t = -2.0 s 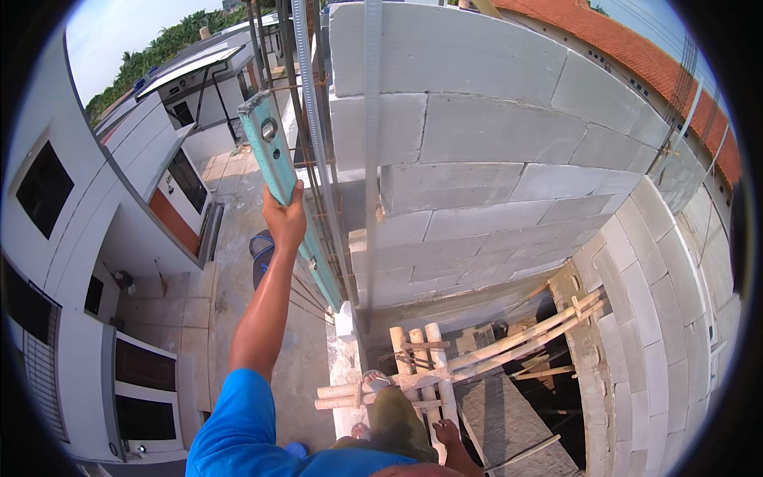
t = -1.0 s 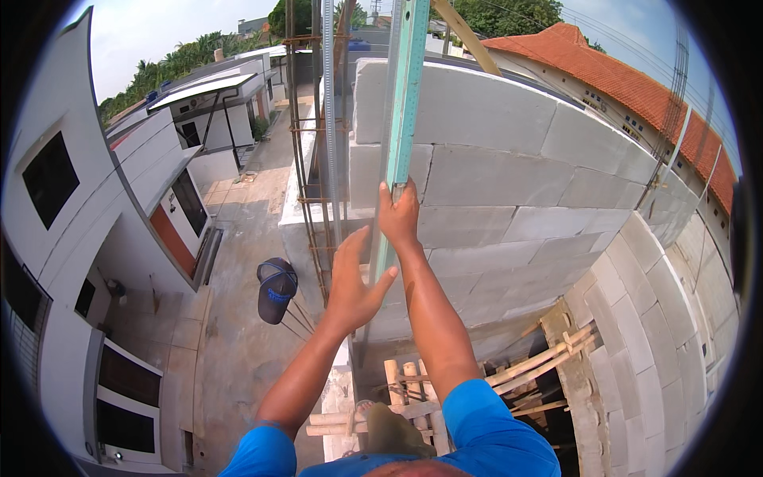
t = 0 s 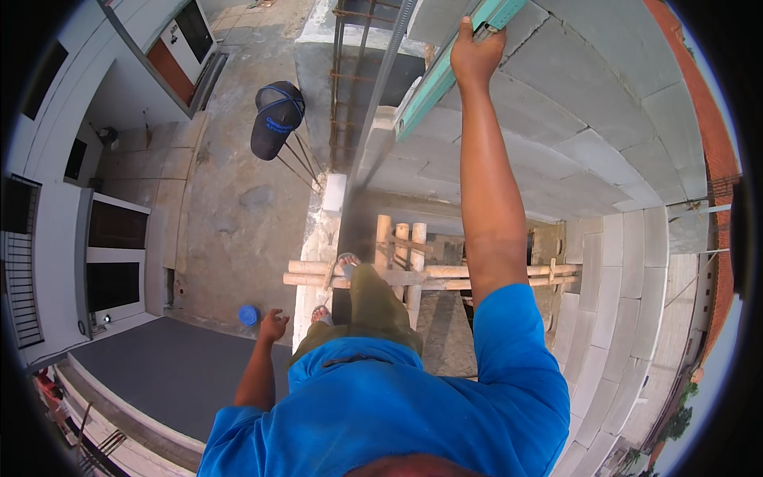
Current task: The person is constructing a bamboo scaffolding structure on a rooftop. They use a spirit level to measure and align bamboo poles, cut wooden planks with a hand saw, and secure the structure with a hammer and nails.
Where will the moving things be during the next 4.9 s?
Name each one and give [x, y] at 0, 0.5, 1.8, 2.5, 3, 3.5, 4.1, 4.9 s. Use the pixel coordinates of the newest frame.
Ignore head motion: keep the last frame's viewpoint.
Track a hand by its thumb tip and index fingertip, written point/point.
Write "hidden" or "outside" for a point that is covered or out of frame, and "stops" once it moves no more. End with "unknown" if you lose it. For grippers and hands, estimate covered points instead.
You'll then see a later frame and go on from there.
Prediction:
turquoise spirit level: [459, 60] [470, 89] [479, 256] [458, 329] [427, 289] [424, 282] [416, 298] [428, 324]
left hand: [287, 316]/[279, 309] [278, 308]/[270, 304] [285, 333]/[281, 329] [274, 330]/[271, 323] [316, 371]/[309, 354] stops
right hand: [463, 19]/[480, 17] [452, 72]/[470, 68] [465, 252]/[478, 245] [425, 340]/[444, 338] [396, 303]/[412, 300] [396, 286]/[413, 285] [384, 295]/[399, 292] [374, 354]/[389, 349]

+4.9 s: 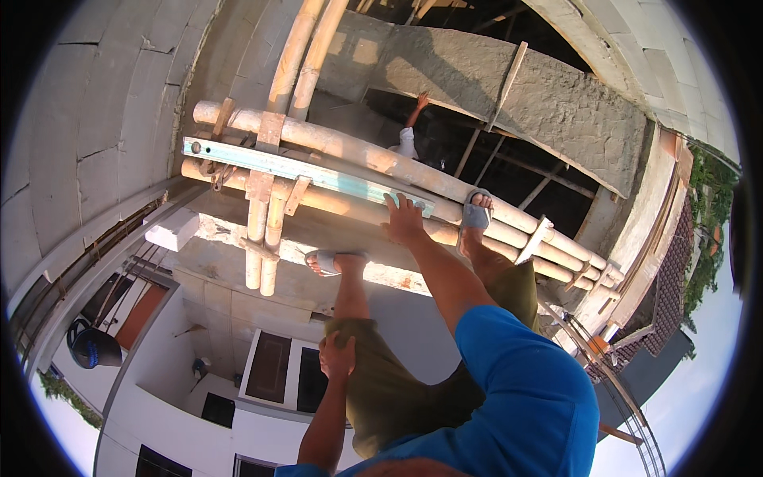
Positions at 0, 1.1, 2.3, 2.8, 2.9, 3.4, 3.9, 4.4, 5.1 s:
turquoise spirit level: [308, 174] [427, 215] [427, 215] hidden hidden hidden hidden hidden hidden
left hand: [354, 341]/[336, 332] [300, 286]/[288, 276] [587, 161]/[571, 145] [599, 250]/[589, 239] [609, 247]/[601, 237] [661, 238]/[654, 228] [673, 274]/[670, 264] [667, 279]/[662, 272] [692, 247]/[690, 242]
right hand: [384, 225]/[388, 195] [528, 229]/[534, 220] [592, 337]/[588, 334] [596, 376]/[592, 375] [596, 377]/[592, 377] [590, 371]/[582, 371] [605, 344]/[597, 345] [642, 340]/[638, 340] [649, 307]/[644, 308]

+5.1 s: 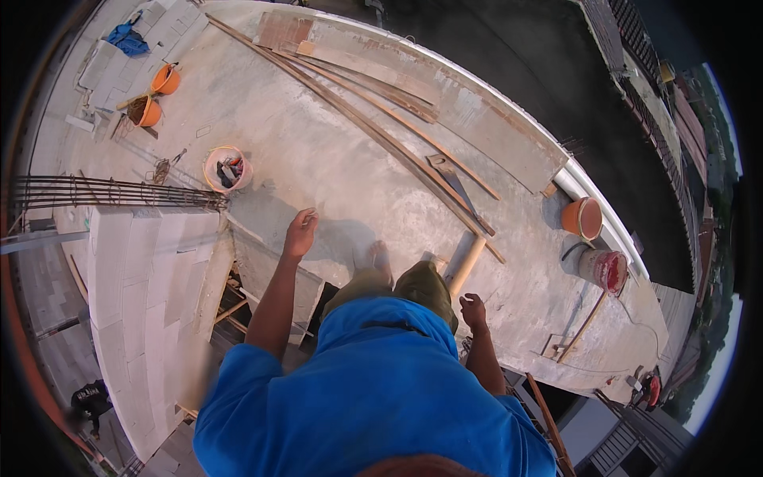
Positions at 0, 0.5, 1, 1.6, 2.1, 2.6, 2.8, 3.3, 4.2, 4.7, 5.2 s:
long thin light wooden strip: [405, 123] [405, 123] [405, 123] [405, 123] [405, 123] [405, 123] [405, 123] [405, 123] [426, 93] [431, 105] [437, 109]
brown paint-spotted wooden plank: [372, 86] [372, 86] [372, 86] [372, 86] [368, 84] [375, 90] [382, 94] [394, 96] [396, 106] stops
left hand: [316, 216]/[314, 210] [329, 207]/[325, 208] [322, 141]/[312, 145] [367, 116]/[366, 113] [385, 107]/[390, 103] [390, 127]/[395, 125] [383, 121]/[396, 120] [381, 117]/[395, 116] [389, 91]/[395, 86] [413, 102]/[407, 96] [409, 105]/[407, 98]
right hand: [460, 298]/[466, 294] [430, 228]/[437, 229] [401, 126]/[407, 128] [393, 106]/[399, 100] [399, 107]/[403, 101] [406, 121]/[410, 117] [401, 119]/[403, 121] [396, 116]/[402, 114] [435, 109]/[434, 106] [457, 121]/[460, 115] [446, 130]/[452, 128]

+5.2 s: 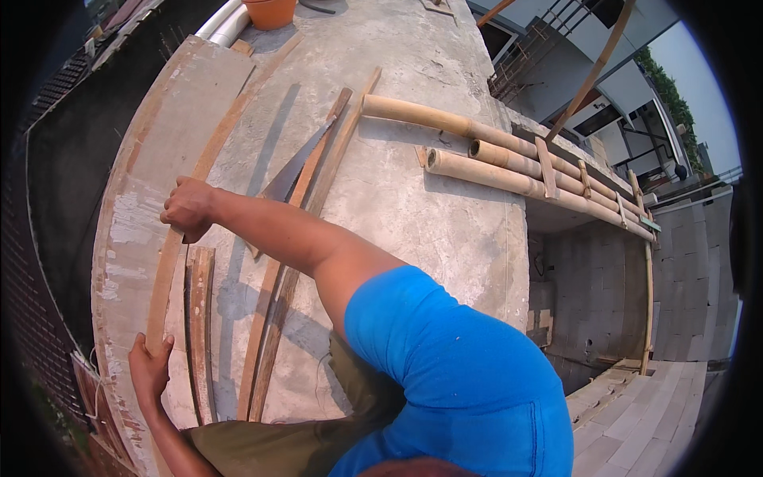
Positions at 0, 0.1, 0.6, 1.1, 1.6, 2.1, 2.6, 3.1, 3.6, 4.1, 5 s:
long thin light wooden strip: [167, 268] [174, 265] [222, 325] [237, 372] [241, 386] [226, 346] [264, 345] [269, 338] [279, 339] [282, 341] [286, 341]
hand saw with wooden handle: [286, 179] [286, 179] [286, 179] [283, 186] [301, 189] [338, 194] [300, 223] [298, 250] [336, 260] [340, 271] [344, 266]
left hand: [169, 340]/[157, 349] [177, 333]/[168, 341] [220, 384]/[213, 387] [236, 422]/[223, 414] [234, 428]/[218, 417] [233, 286]/[214, 277] [275, 293]/[258, 287] [273, 270]/[267, 276] stops
right hand: [188, 236]/[178, 223] [200, 233]/[188, 219] [256, 268]/[245, 252] [251, 247]/[247, 227] [300, 255]/[273, 226] [347, 263]/[345, 237] [348, 259]/[357, 261] [347, 267]/[354, 273] [381, 270]/[390, 279] [384, 288]/[393, 288] [387, 281]/[396, 283]

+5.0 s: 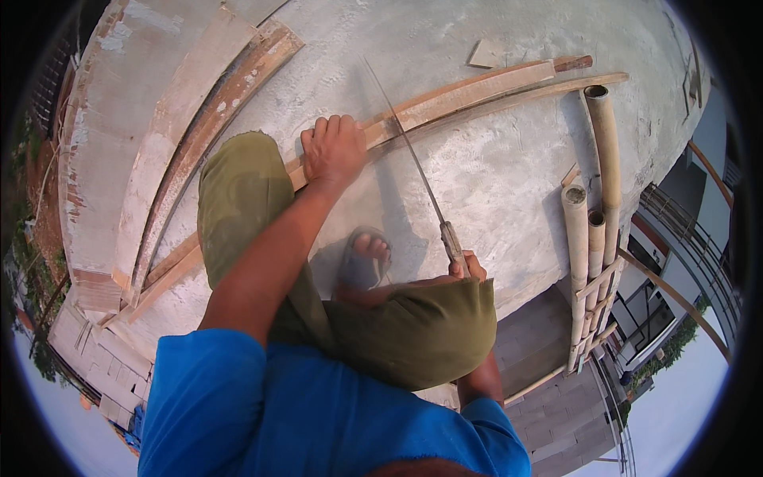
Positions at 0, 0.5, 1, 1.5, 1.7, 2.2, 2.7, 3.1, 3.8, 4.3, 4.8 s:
hand saw with wooden handle: [426, 181] [409, 142] [429, 184] [425, 186] [404, 140] [409, 151] [419, 171] [408, 153] [408, 151] [397, 131] [400, 137]
left hand: [358, 126]/[351, 130] [370, 125]/[355, 126] [373, 114]/[366, 122] stops
right hand: [453, 252]/[455, 258] [446, 216]/[450, 210] [458, 249]/[465, 228] [446, 250]/[457, 227] [434, 218]/[443, 194] [435, 227]/[444, 204] [443, 241]/[453, 220] [434, 228]/[443, 205] [431, 221]/[440, 198] [427, 210]/[436, 187] [428, 217]/[436, 195]

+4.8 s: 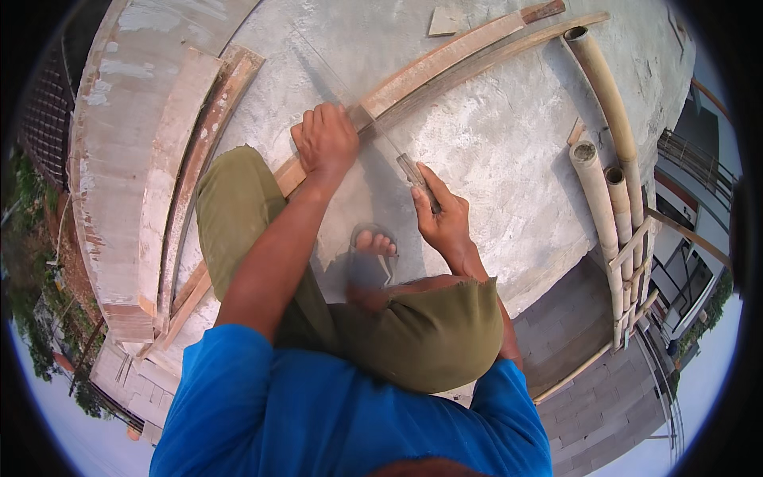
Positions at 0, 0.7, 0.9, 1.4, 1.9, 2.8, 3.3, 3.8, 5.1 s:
hand saw with wooden handle: [376, 125] [389, 142] [389, 145] [410, 174] [420, 186] [394, 152] [360, 110] [371, 128] [406, 173]
right hand: [422, 202]/[426, 178] [427, 209]/[432, 183] [432, 218]/[437, 192] [444, 235]/[448, 209] [448, 240]/[454, 216] [425, 215]/[430, 189] [406, 188]/[411, 159] [417, 198]/[420, 171] [435, 230]/[441, 204]

